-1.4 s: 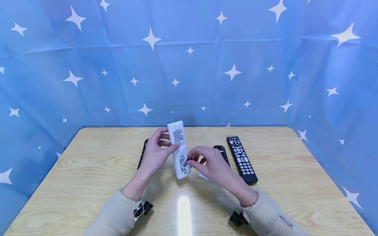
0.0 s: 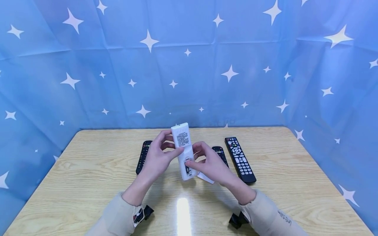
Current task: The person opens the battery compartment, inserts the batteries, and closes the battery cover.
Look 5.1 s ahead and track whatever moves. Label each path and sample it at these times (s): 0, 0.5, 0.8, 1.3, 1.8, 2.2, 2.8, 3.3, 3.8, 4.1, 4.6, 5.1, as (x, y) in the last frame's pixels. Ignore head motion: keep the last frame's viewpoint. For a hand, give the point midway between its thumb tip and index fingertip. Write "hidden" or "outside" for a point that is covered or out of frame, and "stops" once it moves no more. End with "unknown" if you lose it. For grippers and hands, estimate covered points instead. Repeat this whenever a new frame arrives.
white remote control: (184, 151) (185, 152) (185, 152) (185, 152) (179, 149) (176, 150) (175, 150) (174, 150) (174, 150) stops
blue battery: (187, 168) (188, 169) (188, 170) (189, 170) (181, 166) (177, 165) (176, 165) (175, 165) (176, 164) (175, 164) (176, 162) (177, 162)
blue battery: hidden hidden hidden hidden hidden (189, 167) (191, 168) (190, 170) (190, 169) (189, 170) (196, 161) (197, 153)
left hand: (185, 141) (185, 140) (185, 140) (185, 140) (180, 137) (178, 137) (176, 137) (176, 137) (175, 137) stops
right hand: (192, 156) (189, 158) (188, 159) (188, 160) (195, 153) (196, 165) (197, 168) (197, 170) (198, 171) (197, 170) (204, 164) (204, 156)

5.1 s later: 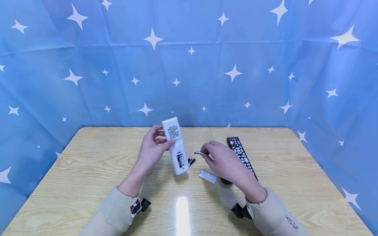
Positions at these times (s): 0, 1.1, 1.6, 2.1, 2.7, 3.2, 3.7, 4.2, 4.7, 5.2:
white remote control: (175, 146) (178, 145) (178, 145) (177, 144) (178, 144) (178, 144) (181, 144) (184, 145) (181, 144) (178, 144)
blue battery: (180, 161) (187, 158) (187, 158) (186, 157) (188, 157) (188, 157) (189, 158) (191, 158) (188, 159) (184, 160)
blue battery: (200, 153) (193, 157) (191, 156) (190, 155) (191, 155) (191, 156) (192, 157) (194, 158) (191, 158) (187, 158)
right hand: (207, 156) (199, 161) (196, 163) (198, 161) (196, 153) (196, 153) (197, 153) (198, 153) (200, 155) (206, 167)

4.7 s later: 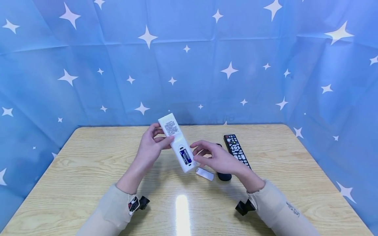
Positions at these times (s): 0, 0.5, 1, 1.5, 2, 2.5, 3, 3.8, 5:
white battery cover: (205, 174) (205, 174) (205, 175) (205, 178) (204, 176) (201, 166) (195, 166) (189, 165) (185, 163)
right hand: (197, 153) (203, 165) (205, 169) (205, 172) (204, 170) (203, 161) (199, 160) (193, 160) (190, 158)

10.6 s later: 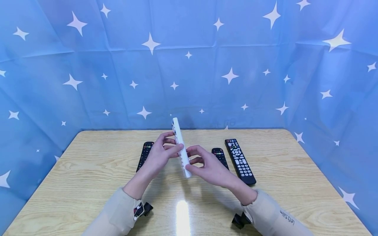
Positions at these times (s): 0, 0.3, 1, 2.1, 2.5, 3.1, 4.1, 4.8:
white remote control: (181, 148) (179, 149) (173, 156) (170, 161) stops
left hand: (183, 139) (181, 139) (178, 146) (177, 155) (177, 155) (176, 154) (158, 151) (154, 153)
right hand: (189, 159) (192, 159) (197, 157) (196, 157) (196, 158) stops

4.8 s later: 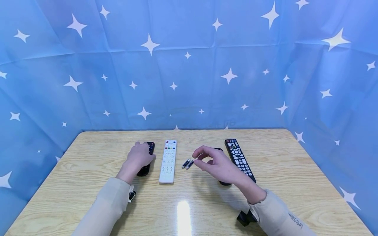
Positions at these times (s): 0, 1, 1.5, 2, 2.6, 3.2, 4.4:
black rounded remote control: (146, 159) (150, 159) (154, 157) (158, 156) (165, 158) (175, 160) (181, 152)
left hand: (154, 153) (158, 152) (163, 146) (166, 144) (173, 144) (183, 145) (183, 138)
right hand: (198, 160) (197, 161) (197, 163) (196, 165) (194, 168) (193, 169) (189, 164)

